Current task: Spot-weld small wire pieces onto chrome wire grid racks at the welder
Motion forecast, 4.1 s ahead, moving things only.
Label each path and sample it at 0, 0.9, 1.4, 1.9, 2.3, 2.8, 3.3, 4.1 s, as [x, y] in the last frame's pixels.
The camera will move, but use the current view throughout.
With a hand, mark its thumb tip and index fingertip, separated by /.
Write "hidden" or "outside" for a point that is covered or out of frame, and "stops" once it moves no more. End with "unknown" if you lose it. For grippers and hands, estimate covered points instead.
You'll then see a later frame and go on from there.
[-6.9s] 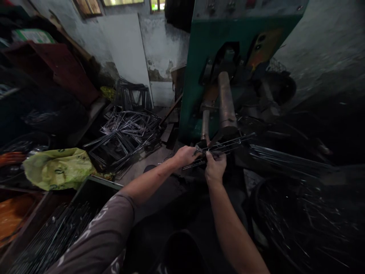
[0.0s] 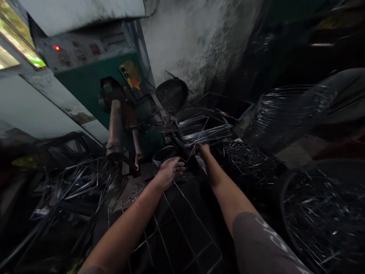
chrome wire grid panel: [163, 228] [157, 222] [158, 226] [158, 226] [154, 233] [155, 230] [149, 234] [149, 233]
rectangular wire frame: [204, 135] [206, 140] [193, 177] [174, 235] [153, 231] [154, 230] [148, 235] [149, 232]
left hand: [178, 158]/[179, 159] [165, 218]/[167, 217] [210, 241]/[204, 218] outside/[127, 251] outside/[115, 267] outside/[114, 261] outside/[111, 262] [97, 240]/[97, 233]
right hand: [196, 142]/[197, 143] [206, 143]/[202, 138] unknown

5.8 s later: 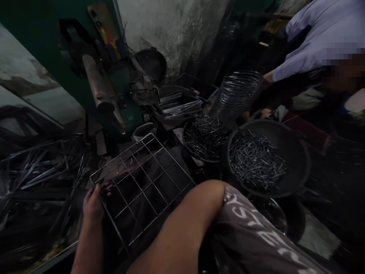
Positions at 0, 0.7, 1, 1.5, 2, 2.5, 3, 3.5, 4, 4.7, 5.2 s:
chrome wire grid panel: [141, 190] [145, 179] [142, 180] [139, 185] [140, 185] [141, 183] [142, 183] [140, 181] [140, 178] [140, 168] [140, 171]
rectangular wire frame: [141, 189] [147, 177] [144, 178] [142, 182] [143, 182] [144, 180] [145, 180] [143, 178] [142, 175] [143, 166] [142, 168]
small bent wire piece: hidden hidden [133, 216] [135, 160] [133, 156] [133, 156] [134, 157] [132, 157] [128, 155] [128, 146] [126, 149]
left hand: [103, 184]/[103, 183] [100, 182]/[103, 181] [93, 180]/[102, 174] [82, 181]/[101, 171] [79, 182]/[100, 172] [79, 184]/[99, 172] [81, 184]/[100, 174] [80, 185]/[99, 177] [77, 182]/[95, 173] [81, 171]/[98, 163] [81, 170]/[98, 165]

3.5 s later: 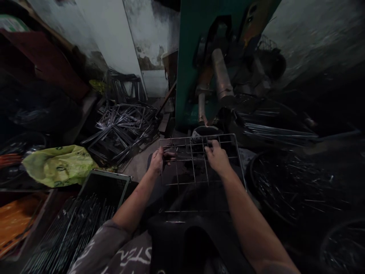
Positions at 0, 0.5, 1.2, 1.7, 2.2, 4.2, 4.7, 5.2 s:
chrome wire grid panel: [201, 173] [201, 170] [206, 163] [206, 164] [208, 165] [207, 160] [207, 160] [217, 162]
rectangular wire frame: [202, 172] [203, 170] [207, 162] [207, 164] [209, 164] [208, 160] [208, 160] [218, 162]
small bent wire piece: [200, 148] [198, 145] [201, 138] [200, 139] [199, 139] [223, 134] [218, 134] [213, 134]
left hand: [162, 145]/[170, 147] [161, 142]/[169, 143] [166, 136]/[174, 137] [167, 136]/[174, 138] [167, 136]/[175, 138] [181, 129]/[190, 133] [184, 135]/[194, 141] [180, 137]/[186, 144]
right hand: [207, 148]/[207, 143] [206, 144]/[205, 140] [209, 137]/[209, 132] [207, 140]/[207, 133] [196, 148]/[199, 143] [323, 212]/[318, 204] [357, 256]/[357, 253] [324, 198]/[321, 193]

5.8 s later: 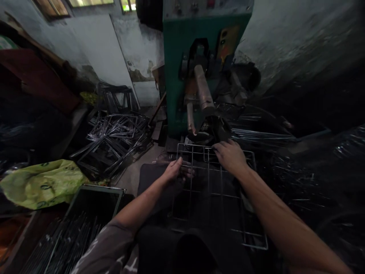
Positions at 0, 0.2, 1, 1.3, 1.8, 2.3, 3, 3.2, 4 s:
chrome wire grid panel: [216, 186] [216, 185] [216, 184] [215, 185] [213, 178] [211, 170] [211, 166] [209, 166] [195, 169]
rectangular wire frame: [217, 186] [218, 184] [217, 184] [216, 184] [214, 177] [212, 169] [212, 165] [210, 165] [196, 168]
small bent wire piece: [201, 155] [202, 155] [201, 154] [200, 155] [197, 150] [195, 144] [194, 141] [194, 140] [188, 143]
short wire piece: [208, 154] [208, 153] [207, 153] [206, 153] [202, 148] [200, 141] [199, 138] [198, 138] [193, 138]
left hand: [183, 156]/[190, 165] [182, 156]/[190, 165] [181, 157]/[189, 165] [180, 158]/[188, 165] [178, 154]/[185, 160] [176, 147]/[182, 154] [176, 144]/[182, 151] [176, 144]/[181, 150] [160, 153]/[163, 157]
right hand: [216, 149]/[213, 147] [215, 150]/[213, 150] [215, 152]/[212, 151] [211, 152]/[210, 151] [208, 145]/[207, 144] [203, 138]/[203, 139] [204, 135]/[202, 136] [202, 134]/[200, 135] [222, 144]/[221, 144]

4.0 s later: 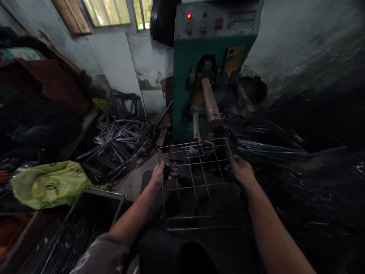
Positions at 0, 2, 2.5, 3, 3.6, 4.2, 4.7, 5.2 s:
chrome wire grid panel: [200, 179] [202, 176] [199, 185] [206, 190] [205, 189] [207, 183] [205, 191] [209, 187]
rectangular wire frame: [201, 178] [204, 175] [200, 185] [207, 190] [206, 188] [208, 183] [206, 190] [210, 186]
small bent wire piece: [193, 151] [198, 151] [192, 156] [203, 158] [201, 157] [202, 152] [200, 156] [209, 155]
short wire piece: [198, 148] [204, 148] [197, 153] [205, 154] [203, 153] [204, 149] [202, 152] [210, 151]
long narrow wire piece: hidden hidden hidden [260, 203] [199, 183] [201, 179] [198, 185] [203, 183]
left hand: [165, 160]/[167, 165] [164, 172]/[170, 178] [160, 176]/[161, 186] [170, 174]/[170, 184] [170, 172]/[170, 183] [171, 169]/[171, 179] [166, 173]/[166, 183] [172, 166]/[172, 177]

